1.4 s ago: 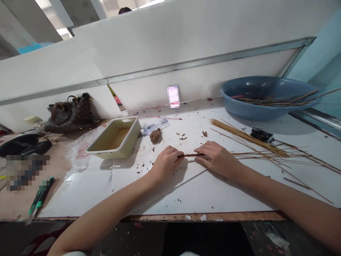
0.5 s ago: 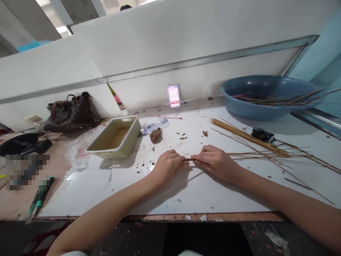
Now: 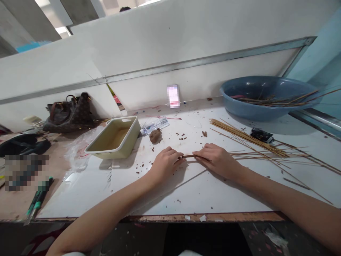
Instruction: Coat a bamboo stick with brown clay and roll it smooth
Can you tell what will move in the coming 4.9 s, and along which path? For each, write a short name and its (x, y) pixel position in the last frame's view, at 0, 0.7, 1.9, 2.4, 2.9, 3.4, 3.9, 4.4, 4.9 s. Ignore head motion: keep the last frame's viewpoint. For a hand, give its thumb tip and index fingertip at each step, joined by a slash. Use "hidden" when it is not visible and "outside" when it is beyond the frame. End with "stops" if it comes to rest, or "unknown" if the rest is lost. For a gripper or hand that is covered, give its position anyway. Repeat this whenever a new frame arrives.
clay-coated bamboo stick: (195, 156) (195, 157) (195, 157) (196, 156) (197, 153) (203, 146) (206, 141) (208, 141) (205, 145)
left hand: (185, 160)/(185, 158) (186, 160)/(186, 161) (187, 160)/(189, 162) (187, 160)/(189, 161) (186, 159)/(188, 160) (182, 155)/(183, 156) (179, 151)/(179, 150) (177, 149)/(175, 160) (170, 146)/(174, 136)
right hand: (197, 158)/(191, 156) (196, 159)/(192, 158) (199, 158)/(194, 159) (200, 159)/(196, 158) (202, 157)/(198, 156) (210, 147)/(205, 147) (210, 144)/(204, 141) (210, 143)/(203, 141) (206, 147)/(201, 146)

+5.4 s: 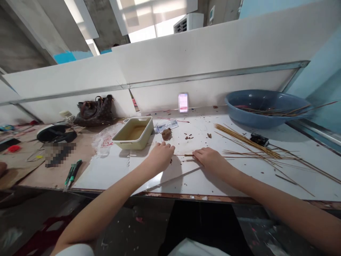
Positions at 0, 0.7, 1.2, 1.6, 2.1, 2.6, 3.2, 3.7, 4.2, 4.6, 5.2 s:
clay-coated bamboo stick: (194, 155) (196, 160) stops
left hand: (165, 157)/(172, 156) (193, 169)/(194, 154) (193, 169)/(188, 156) (191, 169)/(187, 157) (203, 178)/(200, 160) (199, 179)/(196, 161) (195, 174)/(191, 158) (196, 179)/(193, 161) (199, 172)/(195, 158) (195, 175)/(192, 162) (194, 171)/(188, 158)
right hand: (195, 157)/(194, 157) (190, 175)/(190, 157) (188, 174)/(191, 157) (189, 173)/(193, 157) (192, 180)/(192, 160) (189, 177)/(193, 161) (190, 171)/(194, 157) (193, 179)/(195, 161) (191, 174)/(194, 159) (193, 181)/(196, 161) (192, 177)/(196, 159)

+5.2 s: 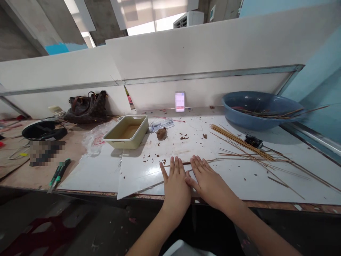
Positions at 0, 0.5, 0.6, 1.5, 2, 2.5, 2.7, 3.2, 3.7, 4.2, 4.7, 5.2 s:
left hand: (187, 173)/(182, 160) (184, 174)/(180, 160) (183, 169)/(179, 156) (181, 174)/(178, 161) (183, 179)/(180, 163) (192, 179)/(190, 162) (191, 177)/(189, 161) (184, 172)/(182, 159) (182, 171)/(179, 158) (187, 184)/(185, 165) (191, 180)/(187, 163) (185, 176)/(183, 161)
right hand: (185, 179)/(190, 160) (186, 179)/(191, 160) (184, 173)/(190, 156) (186, 180)/(191, 161) (188, 185)/(191, 163) (182, 180)/(185, 161) (181, 177)/(185, 160) (182, 177)/(186, 159) (182, 175)/(188, 158) (186, 182)/(188, 162) (182, 178)/(186, 161) (183, 177)/(187, 160)

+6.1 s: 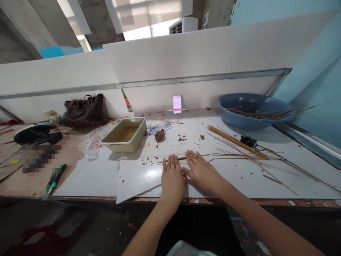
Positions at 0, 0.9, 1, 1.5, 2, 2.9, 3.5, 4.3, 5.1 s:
left hand: (180, 169)/(176, 155) (184, 166)/(181, 154) (184, 167)/(181, 155) (184, 168)/(180, 156) (182, 172)/(179, 159) (183, 173)/(180, 160) (181, 172)/(178, 158) (179, 172)/(175, 161) (188, 178)/(185, 160)
right hand: (181, 167)/(185, 153) (183, 168)/(185, 152) (183, 170)/(185, 153) (183, 170)/(187, 154) (184, 174)/(188, 156) (185, 178)/(187, 158) (183, 175)/(186, 156) (185, 180)/(189, 159) (177, 180)/(180, 161)

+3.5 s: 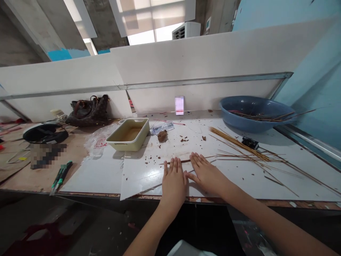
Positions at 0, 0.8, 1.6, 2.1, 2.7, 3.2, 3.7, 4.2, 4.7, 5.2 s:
left hand: (183, 171)/(180, 158) (181, 172)/(177, 161) (190, 177)/(187, 160) (184, 169)/(183, 157) (181, 174)/(180, 161) (180, 169)/(179, 158) (171, 176)/(174, 159) (158, 174)/(162, 164) (157, 177)/(164, 168) (163, 177)/(167, 169)
right hand: (185, 175)/(188, 156) (186, 180)/(190, 160) (180, 179)/(182, 161) (180, 173)/(183, 157) (181, 179)/(186, 160) (180, 171)/(186, 155) (175, 176)/(180, 159) (175, 183)/(180, 161) (175, 183)/(181, 162) (179, 188)/(181, 165)

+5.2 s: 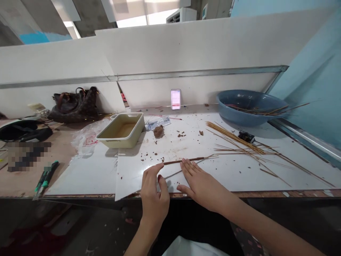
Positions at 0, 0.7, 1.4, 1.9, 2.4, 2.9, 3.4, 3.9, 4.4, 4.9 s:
left hand: (161, 176)/(166, 167) (187, 165)/(190, 157) (193, 164)/(193, 166) (191, 163)/(192, 167) (190, 161)/(191, 164) (189, 163)/(190, 163) (189, 163)/(190, 164) (189, 163)/(190, 164) (188, 166)/(188, 156) (189, 172)/(189, 160)
right hand: (178, 186)/(179, 161) (200, 160)/(197, 162) (197, 164)/(193, 165) (201, 164)/(197, 165) (233, 144)/(228, 144) (190, 134)/(187, 133) (183, 128)/(182, 129) (189, 133)/(186, 127) (202, 155)/(198, 157) (193, 173)/(188, 157)

